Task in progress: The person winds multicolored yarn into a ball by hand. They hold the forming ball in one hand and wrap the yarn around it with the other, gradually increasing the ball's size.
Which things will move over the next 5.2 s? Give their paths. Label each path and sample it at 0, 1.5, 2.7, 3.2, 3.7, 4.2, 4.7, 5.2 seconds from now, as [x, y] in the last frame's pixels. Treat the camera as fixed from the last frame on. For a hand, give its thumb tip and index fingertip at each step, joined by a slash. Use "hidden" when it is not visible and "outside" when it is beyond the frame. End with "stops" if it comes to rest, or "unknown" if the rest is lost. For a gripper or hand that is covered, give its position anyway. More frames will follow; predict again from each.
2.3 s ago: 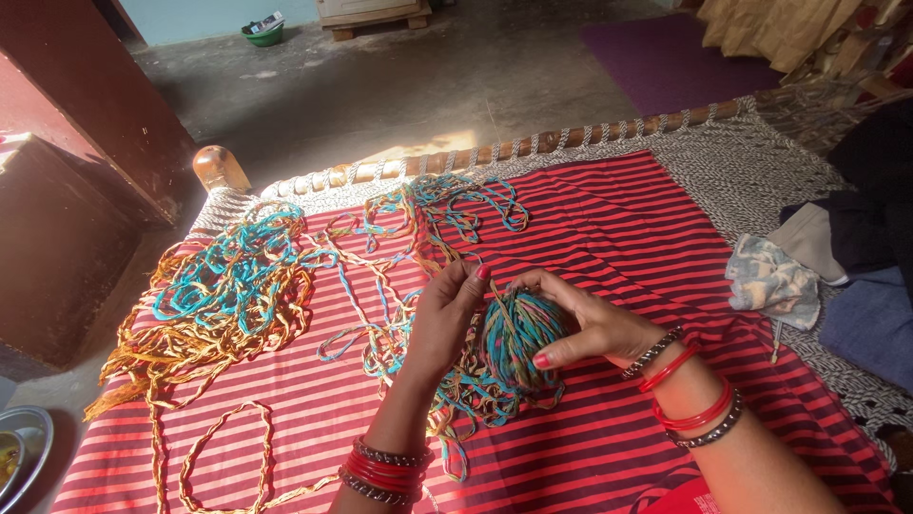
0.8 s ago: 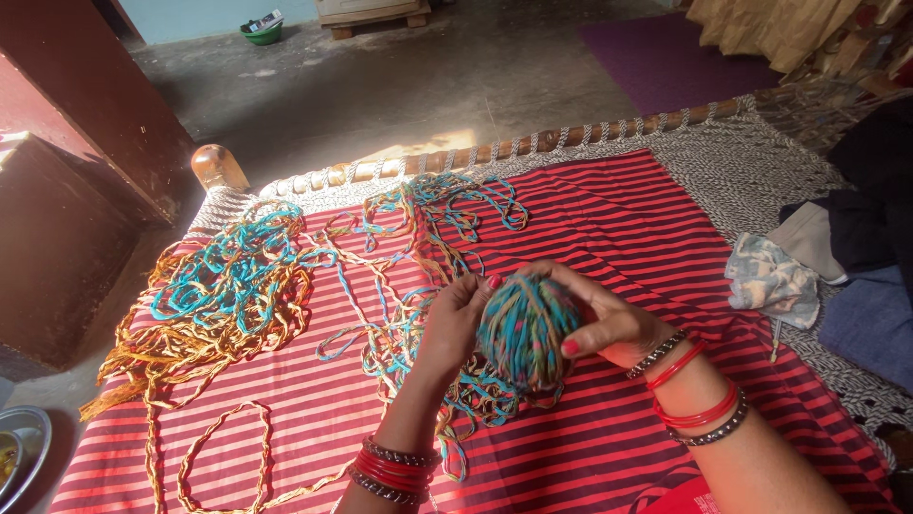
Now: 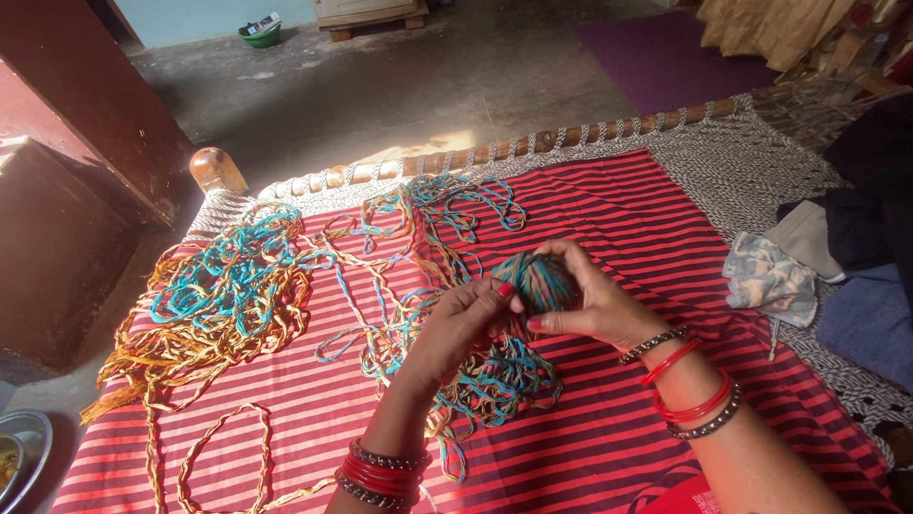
multicolored yarn ball: [535, 290] [541, 281] [540, 269] [512, 333] [526, 287] [551, 262] [525, 314] [523, 305]
loose teal and tan yarn: [465, 374] [466, 374] [464, 384] [452, 378] [429, 357] [431, 351] [458, 377] [459, 380]
left hand: [502, 286]/[517, 307] [506, 287]/[519, 309] [520, 299]/[530, 316] [470, 266]/[476, 286] [514, 310]/[510, 321] [522, 326]/[526, 339] [474, 267]/[489, 287] [492, 288]/[503, 291]
right hand: [534, 323]/[530, 261] [541, 298]/[541, 237] [541, 295]/[545, 230] [551, 362]/[504, 280] [545, 306]/[547, 241] [559, 267]/[567, 218] [529, 347]/[514, 278] [564, 341]/[533, 255]

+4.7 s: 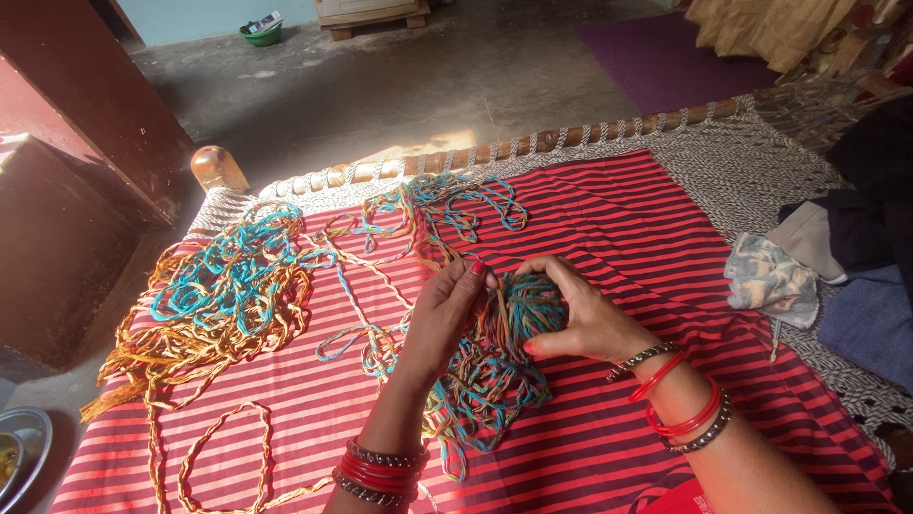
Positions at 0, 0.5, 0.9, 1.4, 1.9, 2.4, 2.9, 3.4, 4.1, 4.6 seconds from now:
multicolored yarn ball: [526, 314] [525, 305] [551, 264] [527, 314] [525, 307] [524, 286] [534, 283] [512, 333] [538, 273] [542, 279]
loose teal and tan yarn: [459, 377] [460, 379] [430, 351] [457, 377] [458, 381] [425, 352] [462, 380] [447, 383] [433, 341] [429, 336]
left hand: [476, 267]/[491, 287] [494, 288]/[505, 291] [532, 324]/[539, 331] [490, 282]/[505, 295] [494, 287]/[505, 294] [507, 316]/[510, 323] [509, 291]/[519, 319] [471, 269]/[473, 288] [518, 316]/[527, 337] [515, 298]/[525, 324]
right hand: [531, 347]/[516, 278] [567, 341]/[535, 255] [551, 280]/[575, 230] [533, 353]/[504, 276] [558, 339]/[537, 258] [553, 299]/[537, 237] [537, 306]/[542, 237] [550, 362]/[512, 285] [565, 270]/[561, 238] [539, 293]/[544, 240]

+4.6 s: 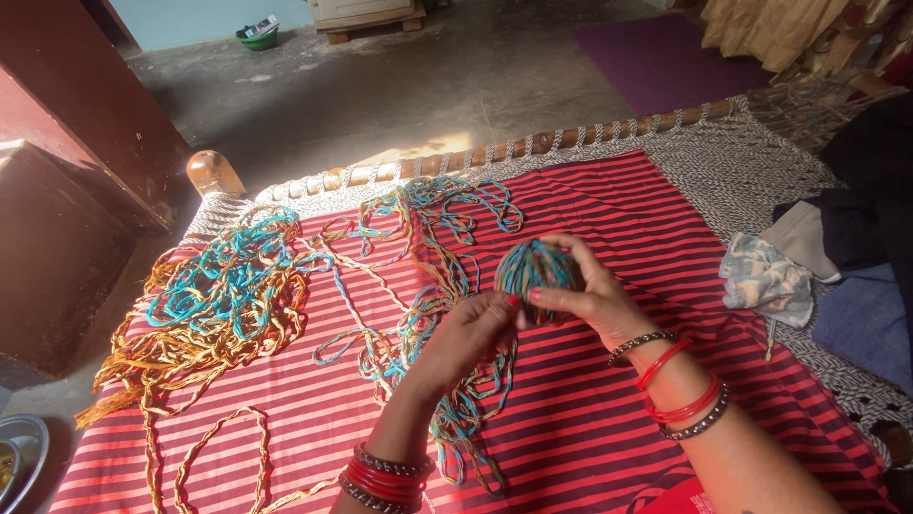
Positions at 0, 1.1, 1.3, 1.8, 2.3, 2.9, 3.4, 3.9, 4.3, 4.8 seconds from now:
multicolored yarn ball: [538, 280] [548, 267] [539, 280] [513, 342] [526, 296] [548, 260] [530, 291] [509, 328] [547, 262] [533, 289]
loose teal and tan yarn: [425, 337] [424, 340] [422, 337] [448, 383] [421, 343] [427, 341] [456, 381] [447, 384] [427, 340] [459, 381]
left hand: [510, 299]/[521, 324] [524, 325]/[527, 347] [523, 319]/[527, 344] [478, 277]/[482, 300] [499, 302]/[507, 315] [523, 324]/[522, 351] [493, 284]/[507, 304] [474, 278]/[474, 294] [522, 323]/[524, 334] [495, 286]/[507, 308]
right hand: [534, 293]/[539, 241] [554, 278]/[564, 234] [538, 297]/[546, 241] [533, 375]/[497, 295] [548, 295]/[529, 254] [559, 260]/[561, 232] [527, 317]/[530, 258] [549, 343]/[508, 283] [567, 263]/[560, 229] [532, 315]/[539, 258]

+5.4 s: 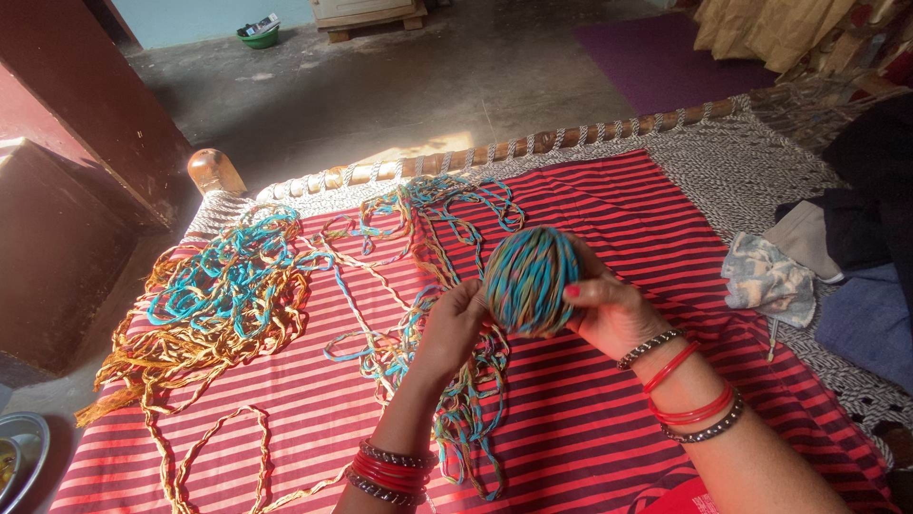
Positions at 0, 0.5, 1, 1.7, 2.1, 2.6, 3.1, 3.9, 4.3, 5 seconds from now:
multicolored yarn ball: [534, 281] [607, 227] [639, 219] [539, 285] [551, 269] [531, 307] [523, 324] [556, 270] [539, 284] [517, 308]
loose teal and tan yarn: [462, 377] [464, 381] [440, 359] [423, 340] [428, 342] [411, 344] [453, 390] [436, 338] [424, 328] [458, 381]
left hand: [487, 286]/[498, 304] [503, 320]/[504, 326] [365, 268]/[359, 269] [529, 321]/[523, 274] [532, 328]/[531, 340] [508, 287]/[509, 298] [486, 288]/[495, 304] [536, 330]/[542, 352] [504, 289]/[520, 311] [481, 292]/[490, 299]
right hand: [572, 289]/[547, 237] [635, 219]/[613, 212] [649, 216]/[668, 202] [577, 280]/[547, 247] [576, 265]/[557, 239] [534, 333]/[524, 271] [569, 336]/[518, 275] [560, 266]/[569, 229] [541, 306]/[542, 247] [552, 334]/[529, 260]

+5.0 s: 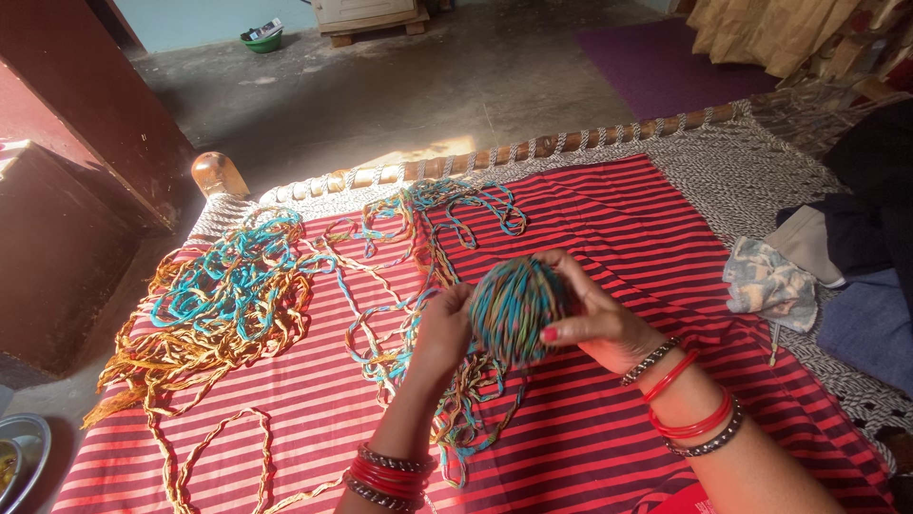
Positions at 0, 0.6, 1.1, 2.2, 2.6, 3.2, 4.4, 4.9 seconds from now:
multicolored yarn ball: [519, 310] [545, 267] [555, 268] [561, 254] [531, 283] [516, 340] [522, 305] [512, 329]
loose teal and tan yarn: [459, 383] [429, 335] [429, 335] [434, 334] [424, 337] [453, 386] [459, 380] [451, 386]
left hand: [483, 293]/[491, 300] [523, 318]/[529, 333] [537, 320]/[542, 345] [539, 317]/[539, 341] [520, 302]/[529, 329] [485, 278]/[486, 302] [487, 277]/[496, 296] [474, 276]/[480, 289]
right hand: [554, 335]/[531, 262] [557, 275]/[562, 237] [552, 277]/[572, 233] [573, 257]/[569, 231] [548, 298]/[542, 251] [529, 368]/[513, 297] [526, 339]/[531, 274] [559, 346]/[522, 282]

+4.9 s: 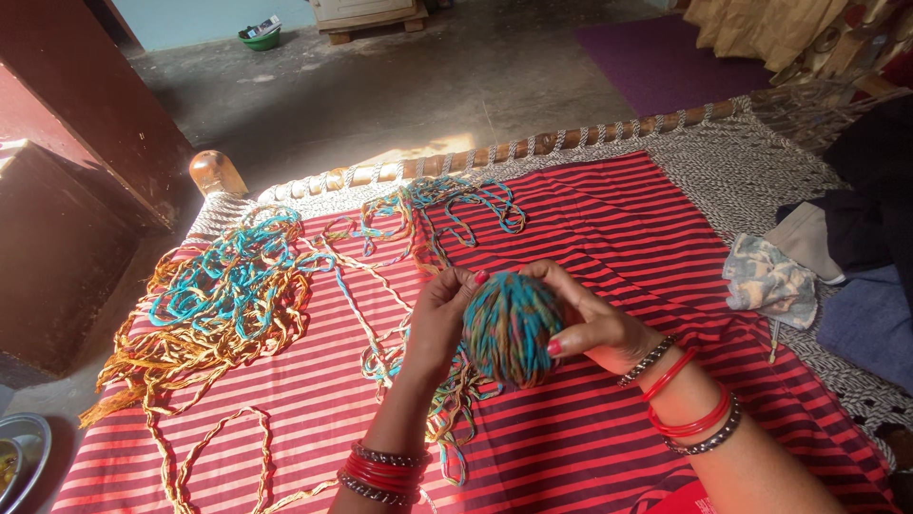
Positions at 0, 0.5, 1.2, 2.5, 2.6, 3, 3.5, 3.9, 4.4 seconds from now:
multicolored yarn ball: [512, 328] [545, 265] [555, 252] [559, 264] [554, 268] [544, 278] [517, 346] [536, 285] [545, 269]
loose teal and tan yarn: [451, 385] [429, 334] [427, 334] [430, 334] [428, 334] [424, 333] [449, 381] [420, 335] [421, 328]
left hand: [474, 275]/[479, 289] [538, 324]/[535, 319] [535, 316]/[540, 336] [540, 322]/[543, 339] [533, 313]/[542, 330] [519, 301]/[532, 323] [475, 275]/[480, 296] [509, 306]/[517, 317] [514, 302]/[526, 323]
right hand: [558, 345]/[521, 282] [561, 278]/[552, 234] [572, 268]/[584, 218] [556, 272]/[585, 228] [547, 288]/[568, 228] [558, 295]/[551, 231] [538, 381]/[501, 300] [563, 303]/[548, 231] [537, 299]/[556, 224]

